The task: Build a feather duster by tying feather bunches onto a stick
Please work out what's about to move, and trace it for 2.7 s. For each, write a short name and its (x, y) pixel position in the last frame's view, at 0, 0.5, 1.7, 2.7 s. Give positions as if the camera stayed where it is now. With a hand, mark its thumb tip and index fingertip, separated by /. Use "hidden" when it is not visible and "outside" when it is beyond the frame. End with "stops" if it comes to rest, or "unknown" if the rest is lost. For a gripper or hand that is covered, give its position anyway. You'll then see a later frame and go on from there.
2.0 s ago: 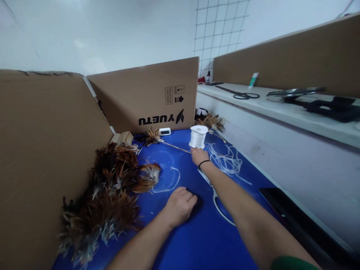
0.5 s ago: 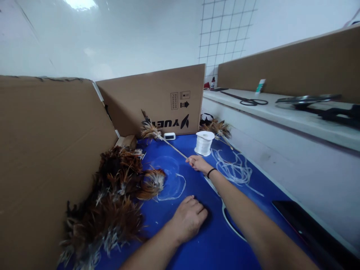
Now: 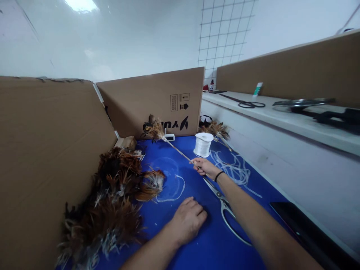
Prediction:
feather duster: (165, 139) (168, 139) (180, 125) (223, 119)
right hand: (192, 163)/(191, 164) (195, 165)/(195, 165) (207, 158)/(205, 160) (235, 155)/(232, 157)

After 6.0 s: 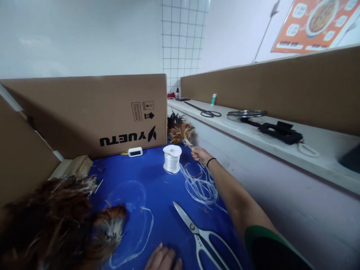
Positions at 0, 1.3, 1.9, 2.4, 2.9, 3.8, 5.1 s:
feather duster: (186, 140) (186, 152) stops
right hand: (191, 149)/(190, 149) (157, 220)/(154, 218) (120, 261)/(112, 245) outside outside outside outside

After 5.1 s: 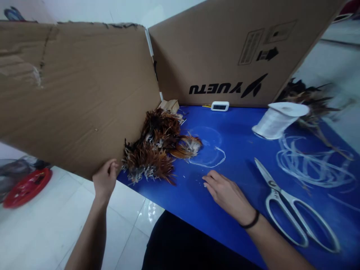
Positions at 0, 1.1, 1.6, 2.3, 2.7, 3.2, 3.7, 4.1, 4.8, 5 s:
thin wooden stick: hidden hidden hidden hidden hidden hidden hidden (114, 153) (183, 144) (203, 160)
right hand: (207, 183)/(203, 181) (188, 175)/(185, 166) (169, 169)/(164, 154) (165, 168)/(158, 161) (165, 168)/(160, 161) (164, 167)/(163, 164) (165, 167)/(163, 164) (166, 167)/(164, 164) (178, 152)/(174, 143) (199, 151)/(193, 149)

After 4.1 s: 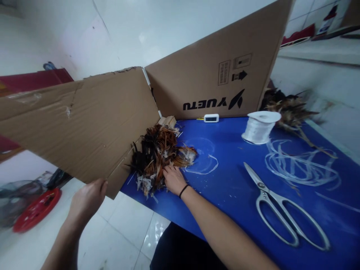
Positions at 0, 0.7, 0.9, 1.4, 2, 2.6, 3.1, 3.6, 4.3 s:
thin wooden stick: (119, 164) (173, 152) (187, 164) (223, 177) (219, 184) (218, 182) (211, 182) (202, 180) (198, 183)
wispy dark feather bunch: hidden hidden hidden hidden hidden (144, 115) (172, 109) (169, 115) (169, 125)
left hand: (106, 183)/(105, 188) (155, 203)/(156, 196) (170, 211)/(175, 207) (136, 169)/(138, 166) (158, 148)/(154, 153) (149, 129)/(147, 131) (179, 130)/(179, 129) (177, 132)/(179, 132) (176, 138)/(178, 137)
right hand: (165, 176)/(163, 173) (167, 158)/(165, 152) (182, 157)/(180, 156) (213, 164)/(211, 165) (208, 168)/(206, 171) (208, 166)/(205, 170) (204, 170)/(199, 173) (195, 175)/(193, 177) (192, 178)/(190, 182)

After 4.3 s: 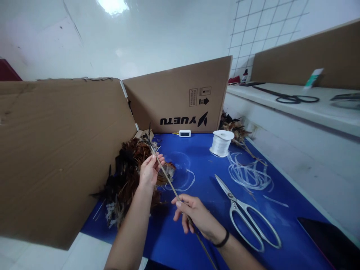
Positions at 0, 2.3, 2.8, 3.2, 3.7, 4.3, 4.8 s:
thin wooden stick: (181, 204) (179, 214) (179, 209) (182, 213) stops
wispy dark feather bunch: (148, 141) (160, 148) (163, 151) (165, 153) stops
black feather bunch: hidden (131, 140) (168, 129) (186, 134) (182, 141) (182, 142) (179, 142)
left hand: (156, 155)/(158, 154) (168, 167)/(169, 169) (171, 168)/(173, 167) (174, 169)/(176, 168) (174, 169)/(177, 169) stops
right hand: (175, 200)/(172, 204) (131, 151)/(135, 152) (164, 137)/(165, 140) (178, 149)/(178, 149) (177, 151)/(176, 150) (176, 151)/(176, 151) (174, 152)/(175, 153)

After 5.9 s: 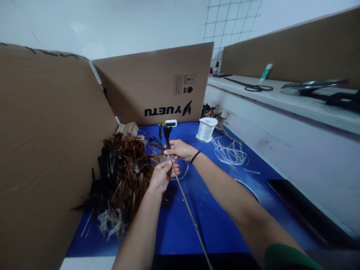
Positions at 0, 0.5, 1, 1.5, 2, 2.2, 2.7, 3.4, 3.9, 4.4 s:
thin wooden stick: (186, 202) (186, 201) (183, 203) (180, 201) (175, 188) (173, 182) (176, 186) (184, 204) (185, 206) (185, 203)
wispy dark feather bunch: (157, 146) (157, 144) (154, 144) (149, 149) (152, 149) (154, 148) (154, 150) (155, 153) (158, 146) (158, 146)
black feather bunch: (167, 136) (166, 136) (163, 136) (162, 139) (161, 142) (162, 141) (163, 143) (163, 139) (163, 136) (164, 136)
long black feather bunch: hidden hidden hidden hidden hidden hidden (108, 166) (132, 113) (171, 133) (170, 136)
left hand: (173, 161)/(175, 162) (173, 160)/(177, 161) (168, 157)/(172, 161) (167, 158)/(167, 163) (165, 159)/(166, 164) (166, 158)/(167, 164) (167, 161)/(168, 164) (170, 159)/(170, 164) (171, 159)/(171, 164) (171, 158)/(173, 163)
right hand: (164, 153)/(165, 149) (163, 154)/(165, 151) (161, 153)/(162, 149) (147, 143)/(146, 137) (106, 177)/(106, 174) (109, 174)/(110, 168) (109, 175)/(114, 168) (132, 137)/(135, 136) (167, 150)/(172, 150) (168, 152)/(173, 153)

